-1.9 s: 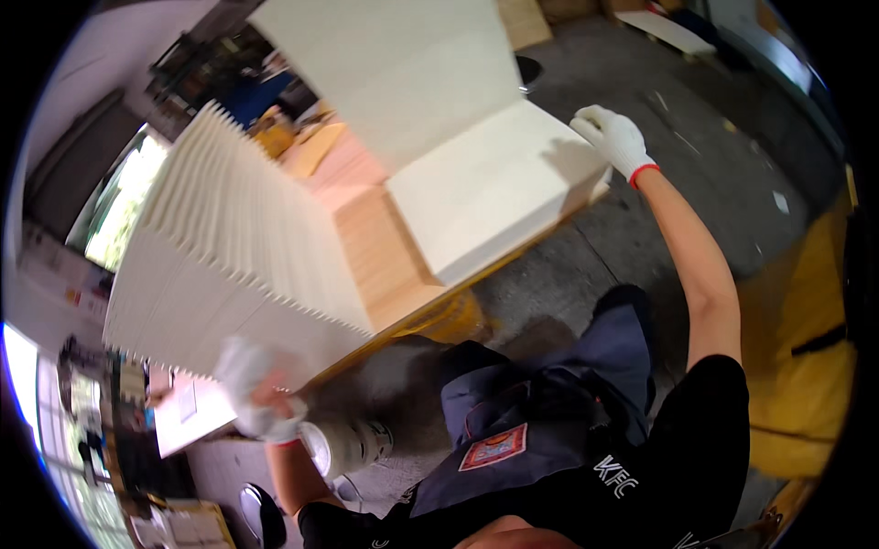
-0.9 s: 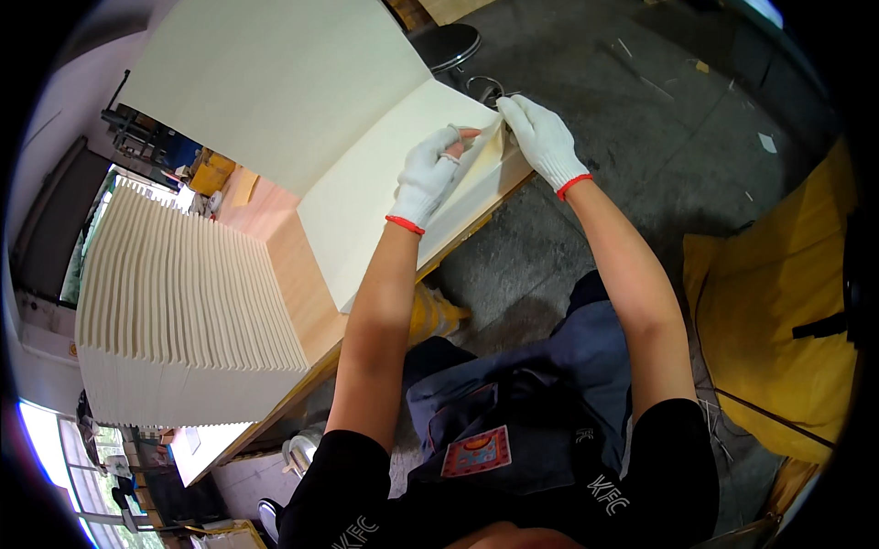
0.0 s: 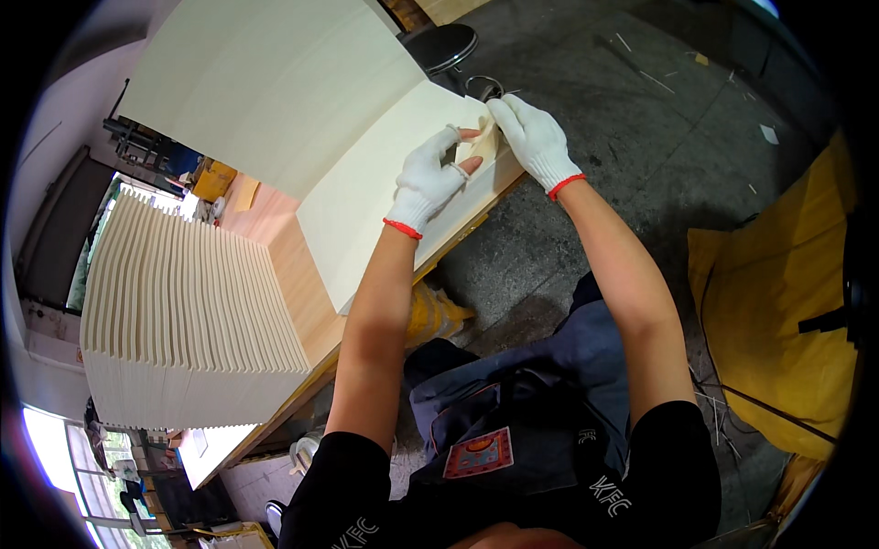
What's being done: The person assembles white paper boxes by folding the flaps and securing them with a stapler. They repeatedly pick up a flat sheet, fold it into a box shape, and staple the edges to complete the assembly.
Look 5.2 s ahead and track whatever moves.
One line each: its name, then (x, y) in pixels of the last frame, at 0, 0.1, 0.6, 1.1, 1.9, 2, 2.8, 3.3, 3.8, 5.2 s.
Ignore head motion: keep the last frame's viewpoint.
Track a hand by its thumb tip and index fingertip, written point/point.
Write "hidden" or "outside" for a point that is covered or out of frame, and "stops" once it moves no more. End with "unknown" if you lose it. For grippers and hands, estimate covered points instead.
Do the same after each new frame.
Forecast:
left hand: (478, 160)/(474, 137) (480, 161)/(474, 138) (465, 151)/(468, 130) (471, 154)/(470, 135) (473, 157)/(472, 143) (477, 162)/(471, 146) (481, 163)/(470, 145) (459, 148)/(472, 124) (466, 151)/(475, 138) (477, 159)/(472, 143)
right hand: (496, 104)/(501, 117) (496, 104)/(501, 117) (493, 106)/(505, 123) (493, 107)/(503, 121) (494, 107)/(505, 122) (493, 108)/(505, 122) (491, 108)/(502, 121) (506, 137)/(522, 126) (496, 106)/(505, 120) (496, 111)/(507, 124)

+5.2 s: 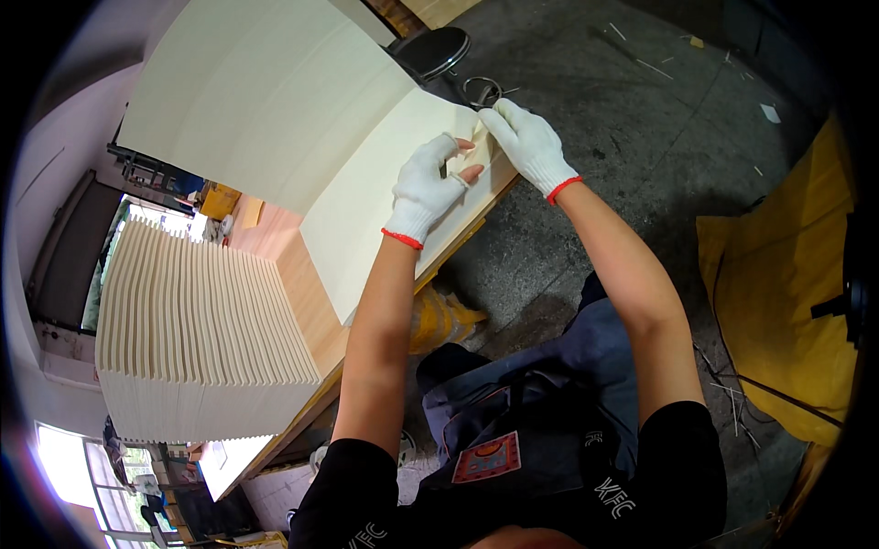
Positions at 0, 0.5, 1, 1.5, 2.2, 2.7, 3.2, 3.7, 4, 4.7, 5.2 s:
bundle of white paper sheets: (382, 195) (389, 191) (284, 188) (205, 261) (211, 258) (209, 252) (202, 245) (156, 269) (164, 226) (86, 267) (58, 341)
left hand: (470, 164)/(465, 148) (460, 183)/(473, 130) (282, 180)/(267, 181) (199, 283)/(196, 277) (191, 272)/(185, 265) (191, 267)/(182, 261) (185, 261)/(177, 255) (161, 293)/(160, 286) (176, 258)/(161, 250) (102, 414)/(65, 358) (68, 406)/(61, 395)
right hand: (485, 114)/(499, 125) (523, 101)/(529, 105) (355, 255)/(357, 220) (350, 330)/(338, 266) (353, 327)/(339, 265) (335, 265)/(327, 242) (322, 245)/(319, 220) (302, 212)/(296, 181) (342, 286)/(291, 245) (259, 159)/(276, 63) (52, 289)/(52, 281)

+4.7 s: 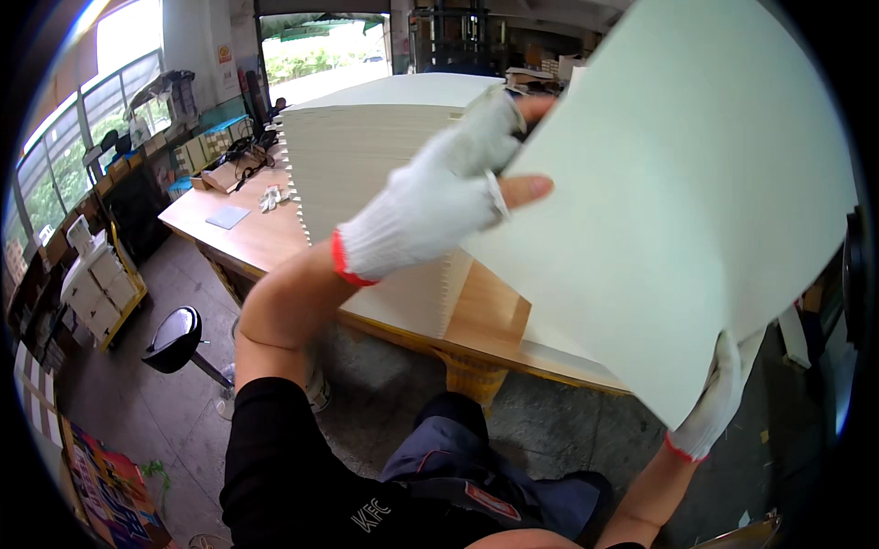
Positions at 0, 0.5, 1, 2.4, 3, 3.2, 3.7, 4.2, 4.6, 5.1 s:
bundle of white paper sheets: (680, 199) (394, 9) (386, 93) (382, 92) hidden hidden hidden hidden hidden hidden
bundle of white paper sheets: (607, 329) (607, 329) (607, 329) (607, 329) (607, 329) (607, 329) (607, 329) (587, 314) stops
left hand: (558, 192)/(551, 95) (293, 22)/(296, 9) (314, 108)/(313, 105) (295, 103)/(310, 106) (245, 107)/(245, 89) (301, 256)/(276, 208) (536, 334)/(529, 301) (639, 352)/(647, 347) (653, 355)/(663, 353) (654, 367)/(663, 352)
right hand: (729, 336)/(742, 301) (477, 8)/(479, 6) (465, 97)/(492, 102) (461, 126)/(465, 110) (490, 152)/(495, 109) (656, 281)/(663, 262) (667, 366)/(674, 368) (672, 358)/(684, 361) (689, 353)/(676, 366) (690, 356)/(678, 364)

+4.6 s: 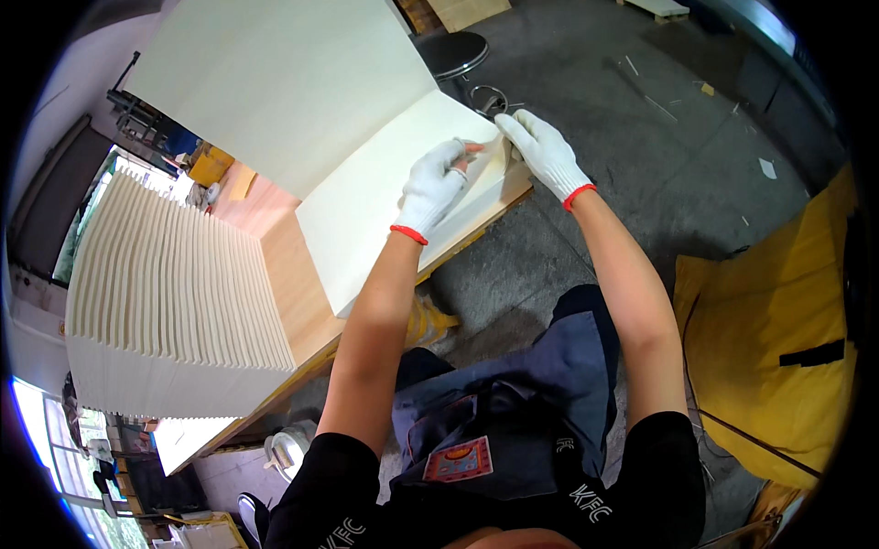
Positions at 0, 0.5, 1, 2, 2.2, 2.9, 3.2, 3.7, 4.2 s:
left hand: (467, 162)/(477, 147) (482, 170)/(477, 146) (484, 174)/(478, 149) (472, 162)/(477, 150) (485, 174)/(477, 158) (487, 171)/(479, 154) (475, 160)/(479, 146) (485, 169)/(482, 152) (482, 171)/(480, 155)

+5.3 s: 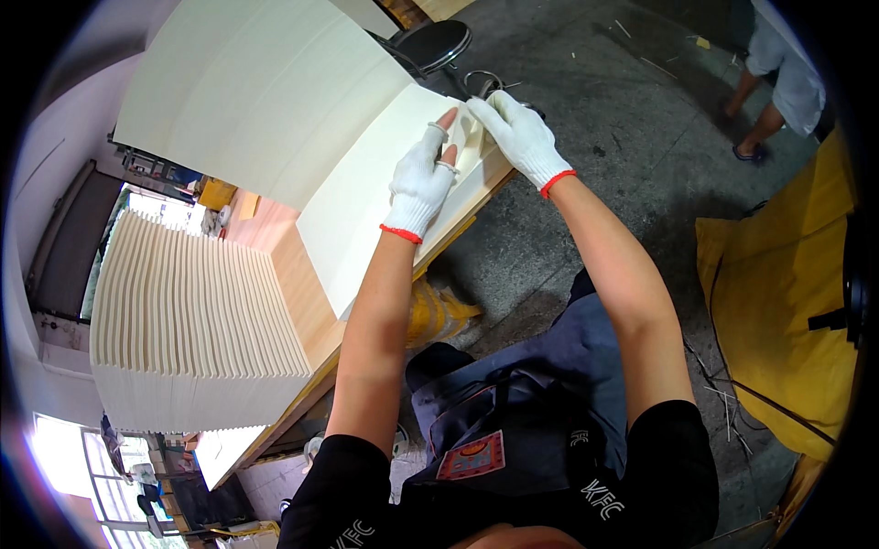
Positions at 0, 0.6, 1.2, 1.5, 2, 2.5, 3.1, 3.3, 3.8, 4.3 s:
bundle of white paper sheets: (378, 192) (377, 195) (380, 193) (379, 194) (327, 153) (208, 269) (183, 191) (226, 111) (86, 272) (106, 338)
left hand: (458, 151)/(455, 132) (456, 152)/(459, 131) (468, 160)/(465, 142) (455, 170)/(464, 132) (341, 175)/(326, 170) (209, 277)/(214, 271) (214, 227)/(187, 217) (305, 169)/(211, 109) (67, 384)/(53, 353) (98, 389)/(103, 383)
right hand: (472, 105)/(487, 118) (495, 128)/(516, 128) (497, 113)/(507, 125) (484, 160)/(486, 139) (399, 211)/(399, 188) (350, 323)/(337, 258) (305, 276)/(305, 212) (373, 208)/(376, 151) (141, 136)/(152, 102) (100, 287)/(120, 247)

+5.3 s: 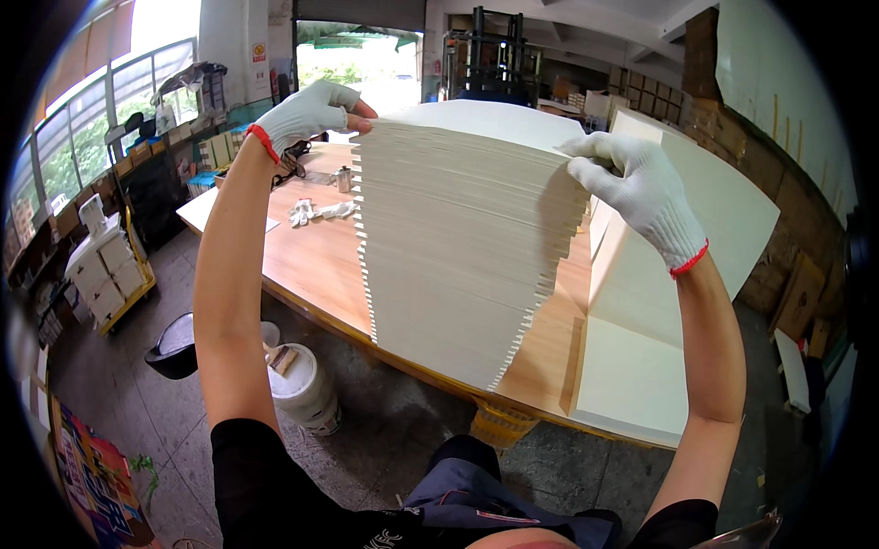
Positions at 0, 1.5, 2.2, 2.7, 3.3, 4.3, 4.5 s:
left hand: (368, 128)/(368, 120) (634, 405)/(646, 402) (672, 417)/(680, 409) (674, 416)/(685, 405) (673, 418)/(679, 408) stops
right hand: (578, 165)/(574, 157) (687, 425)/(693, 434) (705, 409)/(692, 416) stops

